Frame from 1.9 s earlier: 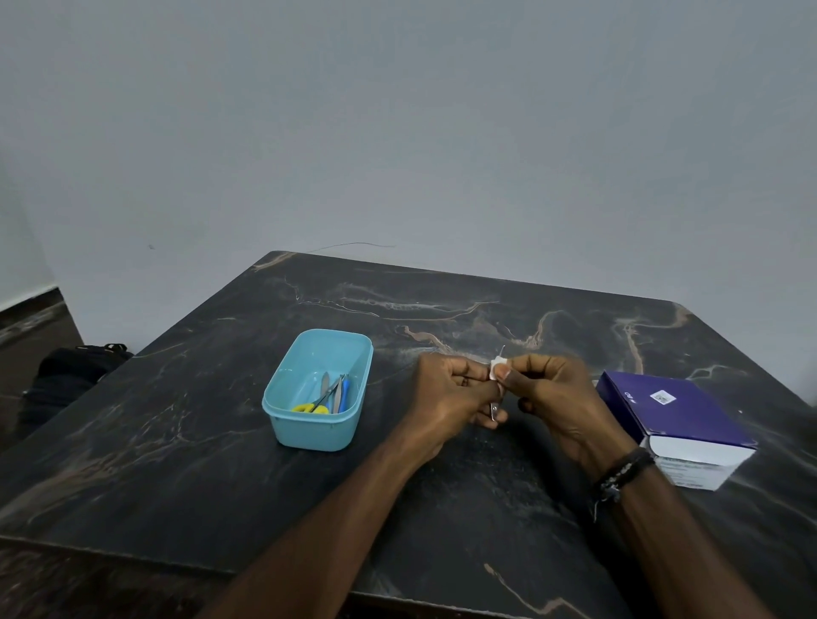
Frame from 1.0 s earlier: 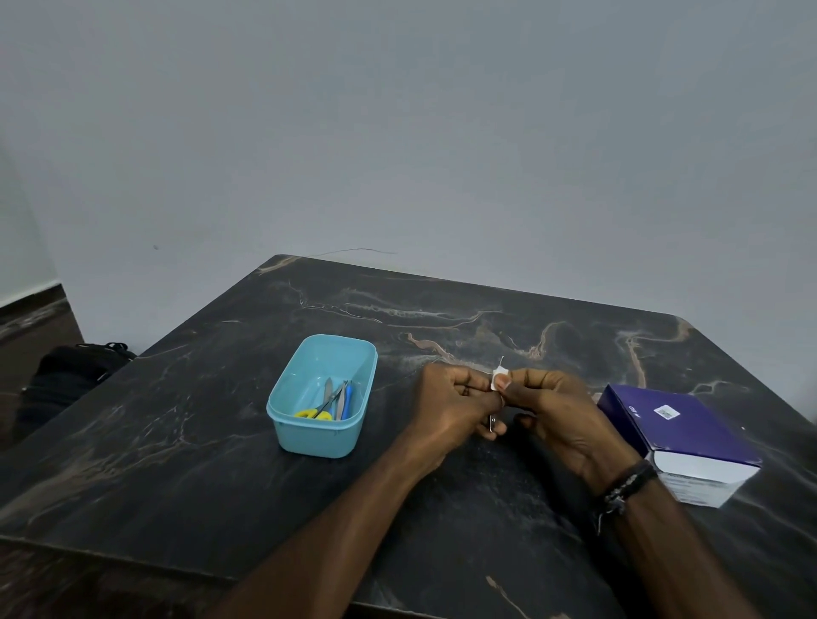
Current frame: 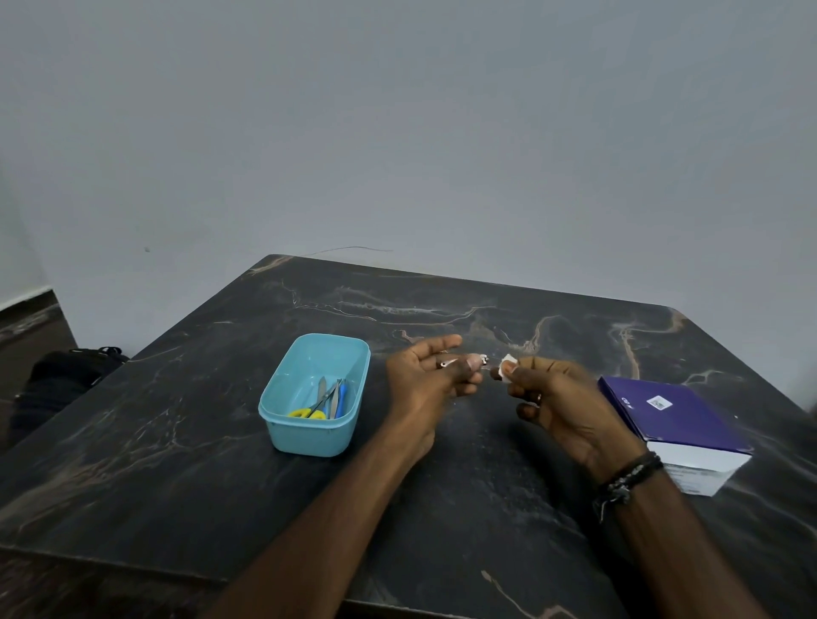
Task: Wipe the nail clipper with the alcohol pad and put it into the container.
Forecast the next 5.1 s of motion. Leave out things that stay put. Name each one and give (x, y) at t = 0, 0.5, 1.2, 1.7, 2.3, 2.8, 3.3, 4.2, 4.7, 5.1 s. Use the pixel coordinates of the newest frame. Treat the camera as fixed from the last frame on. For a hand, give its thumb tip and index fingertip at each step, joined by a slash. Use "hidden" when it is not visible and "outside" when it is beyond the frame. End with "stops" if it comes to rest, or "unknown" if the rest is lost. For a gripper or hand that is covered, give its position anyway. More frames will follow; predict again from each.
silver nail clipper: (465, 361) (477, 364) (475, 379) (486, 372) (501, 368) (498, 373) (496, 377) (494, 377) (497, 375) (496, 366)
white alcohol pad: (507, 368) (484, 381) (497, 365) (489, 374) (504, 365) (500, 368) (497, 372) (494, 377) (499, 374) (516, 361)
left hand: (479, 361)/(462, 341) (480, 360)/(474, 355) (474, 366)/(474, 362) (485, 375)/(485, 359) (496, 388)/(501, 345) (493, 393)/(502, 341) (495, 400)/(494, 346) (493, 400)/(476, 340) (495, 397)/(481, 341) (479, 375)/(484, 358)
right hand: (501, 369)/(497, 377) (480, 379)/(478, 387) (501, 361)/(495, 369) (492, 371)/(486, 374) (505, 363)/(499, 371) (499, 362)/(496, 374) (495, 366)/(494, 382) (491, 375)/(492, 391) (496, 371)/(496, 385) (511, 359)/(511, 369)

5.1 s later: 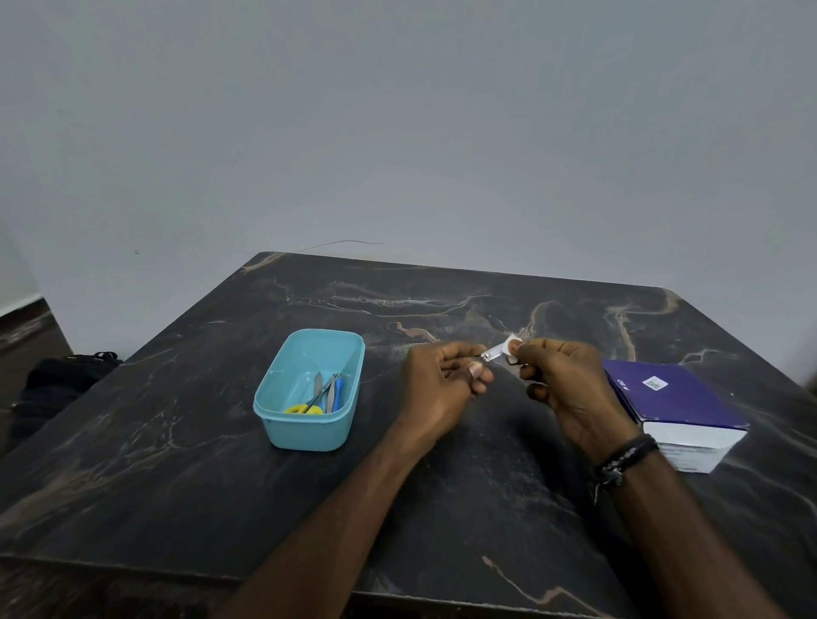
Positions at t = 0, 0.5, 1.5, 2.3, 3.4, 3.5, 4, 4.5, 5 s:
silver nail clipper: (492, 354) (485, 345) (498, 357) (497, 349) (478, 348) (476, 347) (474, 376) (473, 369) (488, 355)
white alcohol pad: (511, 348) (509, 352) (505, 341) (509, 335) (513, 346) (501, 362) (482, 376) (481, 369) (507, 347)
left hand: (474, 364)/(479, 347) (460, 348)/(475, 339) (492, 371)/(509, 368) (481, 363)/(494, 360) (470, 342)/(472, 342) (463, 338)/(464, 335) (478, 359)/(482, 340) (474, 352)/(471, 338) (486, 376)/(491, 362)
right hand: (506, 346)/(506, 356) (507, 351)/(505, 355) (514, 334)/(503, 352) (515, 340)/(508, 335) (505, 347)/(499, 354) (493, 362)/(489, 370) (476, 378)/(472, 385) (475, 366)/(473, 376) (501, 346)/(499, 352)

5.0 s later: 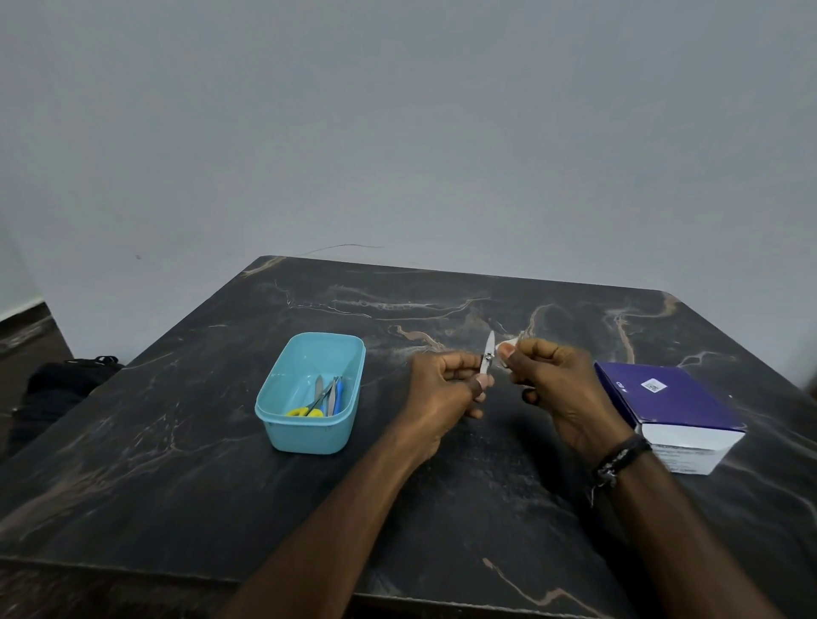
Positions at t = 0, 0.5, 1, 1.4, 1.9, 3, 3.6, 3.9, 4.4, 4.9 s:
silver nail clipper: (488, 357) (495, 361) (484, 375) (477, 364) (475, 361) (483, 362) (481, 363) (485, 363) (487, 362) (479, 360)
white alcohol pad: (507, 350) (506, 349) (486, 359) (479, 358) (494, 357) (483, 373) (482, 376) (488, 366) stops
left hand: (486, 379)/(491, 364) (492, 382)/(496, 367) (489, 375)/(491, 373) (491, 369)/(485, 349) (474, 367)/(469, 337) (472, 361)/(481, 330) (469, 364)/(484, 351) (476, 372)/(484, 343) (477, 362)/(480, 349) (476, 368)/(472, 347)
right hand: (501, 348)/(499, 355) (505, 349)/(494, 350) (489, 354)/(482, 353) (487, 358)/(474, 347) (502, 353)/(493, 351) (485, 374)/(480, 382) (479, 370)/(472, 388) (487, 364)/(477, 381) (488, 366)/(480, 377) (492, 369)/(483, 377)

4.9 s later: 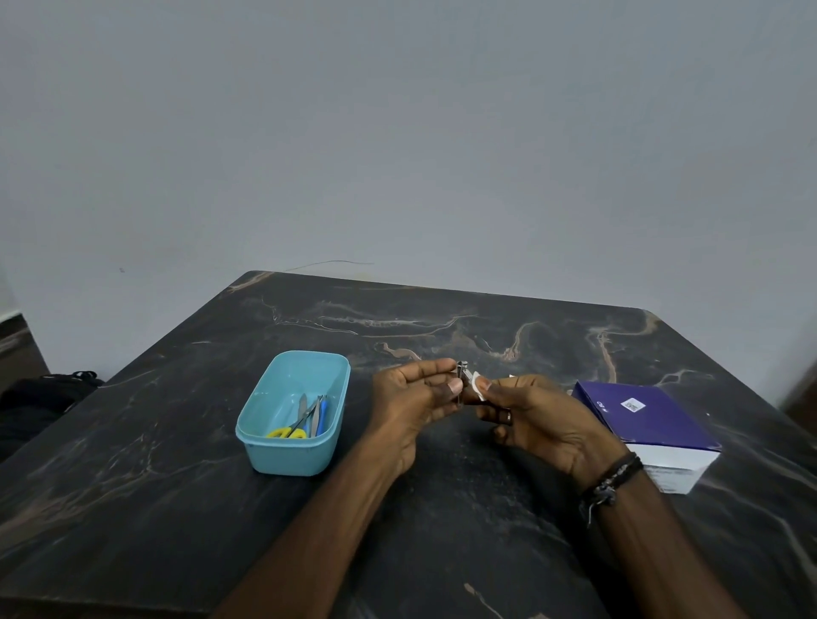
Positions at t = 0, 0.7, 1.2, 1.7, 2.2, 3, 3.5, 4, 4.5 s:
silver nail clipper: (463, 379) (463, 389) (453, 400) (434, 381) (444, 383) (448, 381) stops
white alcohol pad: (476, 385) (482, 392) (463, 384) (445, 390) (458, 391) stops
left hand: (460, 387)/(456, 367) (464, 391)/(469, 368) (454, 388)/(451, 393) (428, 375)/(431, 371) (437, 373)/(440, 367) (445, 372)/(450, 369) (450, 362)/(463, 365) stops
right hand: (476, 389)/(467, 397) (477, 394)/(477, 408) (465, 383)/(471, 388) (450, 392)/(451, 394) (465, 385)/(457, 398) (457, 388)/(447, 401) stops

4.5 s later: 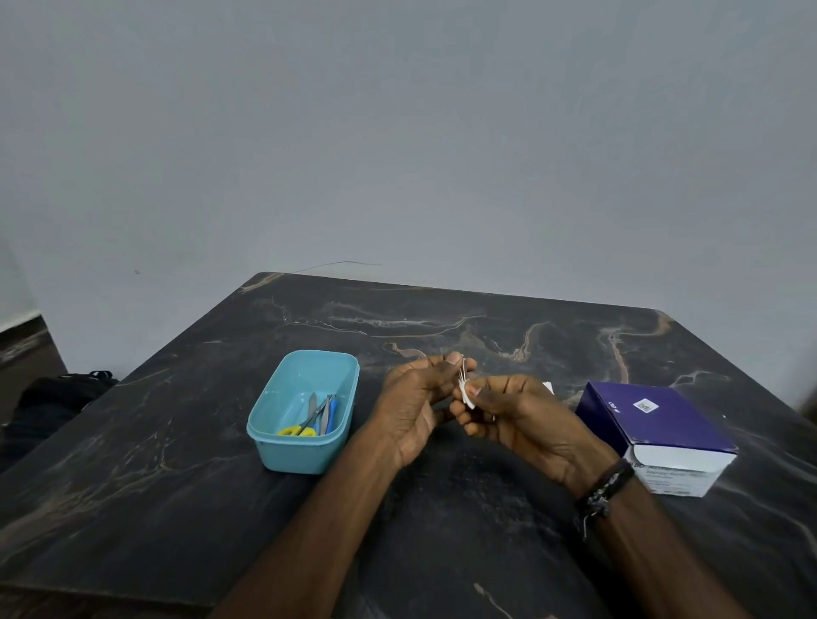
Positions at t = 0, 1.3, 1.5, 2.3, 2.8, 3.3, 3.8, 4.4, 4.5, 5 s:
silver nail clipper: (463, 378) (466, 375) (457, 373) (449, 377) (445, 378) (469, 378) (477, 381) (484, 382) (483, 383) (463, 382)
white alcohol pad: (467, 393) (464, 389) (466, 389) (465, 388) (495, 374) (478, 385) (476, 386) (492, 368) (491, 369) (472, 400)
left hand: (461, 361)/(475, 367) (464, 362)/(463, 360) (453, 357)/(449, 355) (448, 367)/(438, 357) (445, 371)/(441, 358) (471, 387)/(467, 367) (482, 387)/(475, 368) (486, 397)/(482, 373) (483, 397)/(479, 376) (467, 377)/(454, 356)
right hand: (467, 390)/(451, 399) (468, 388)/(454, 396) (469, 390)/(458, 396) (461, 397)/(463, 403) (491, 374)/(496, 376) (477, 382)/(474, 379) (477, 386)/(477, 378) (494, 363)/(488, 368) (493, 362)/(487, 370) (470, 393)/(468, 403)

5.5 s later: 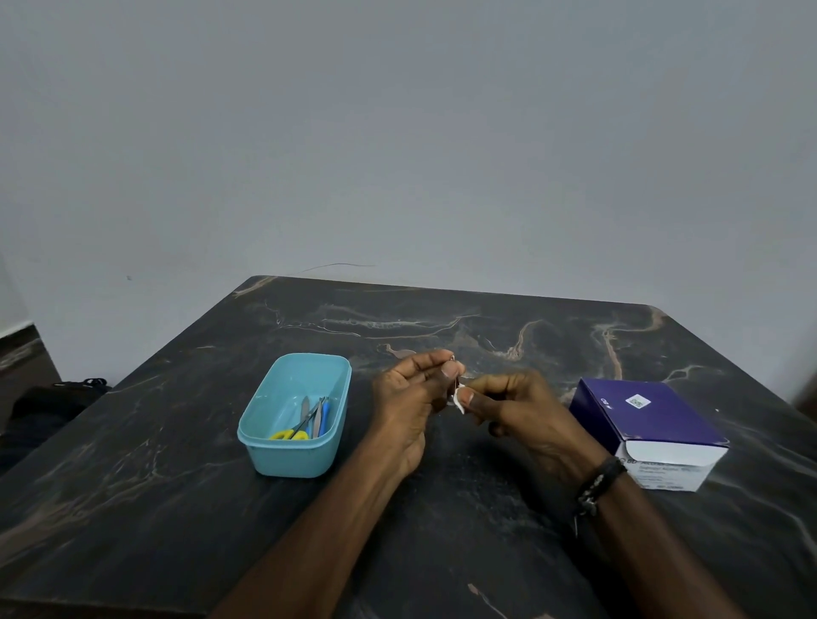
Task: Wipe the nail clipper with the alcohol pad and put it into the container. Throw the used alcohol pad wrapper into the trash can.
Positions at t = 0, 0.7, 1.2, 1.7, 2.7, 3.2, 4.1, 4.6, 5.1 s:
silver nail clipper: (456, 383) (456, 377) (452, 380) (448, 371) (463, 370) (364, 317) (329, 383) (312, 415) (312, 415)
white alcohol pad: (460, 400) (458, 392) (460, 389) (460, 395) (470, 374) (481, 357) (472, 372) (468, 368) (542, 321)
left hand: (460, 370)/(453, 357) (456, 366)/(447, 347) (453, 369)/(447, 349) (445, 359)/(433, 344) (473, 391)/(465, 368) (328, 326)/(354, 309) (424, 362)/(426, 350) (464, 378)/(464, 379) (526, 347)/(513, 367)
right hand: (458, 392)/(451, 398) (457, 385)/(453, 396) (461, 385)/(454, 393) (459, 388)/(457, 398) (471, 370)/(465, 377) (481, 351)/(476, 359) (473, 367)/(478, 350) (473, 373)/(471, 371) (553, 328)/(559, 315)

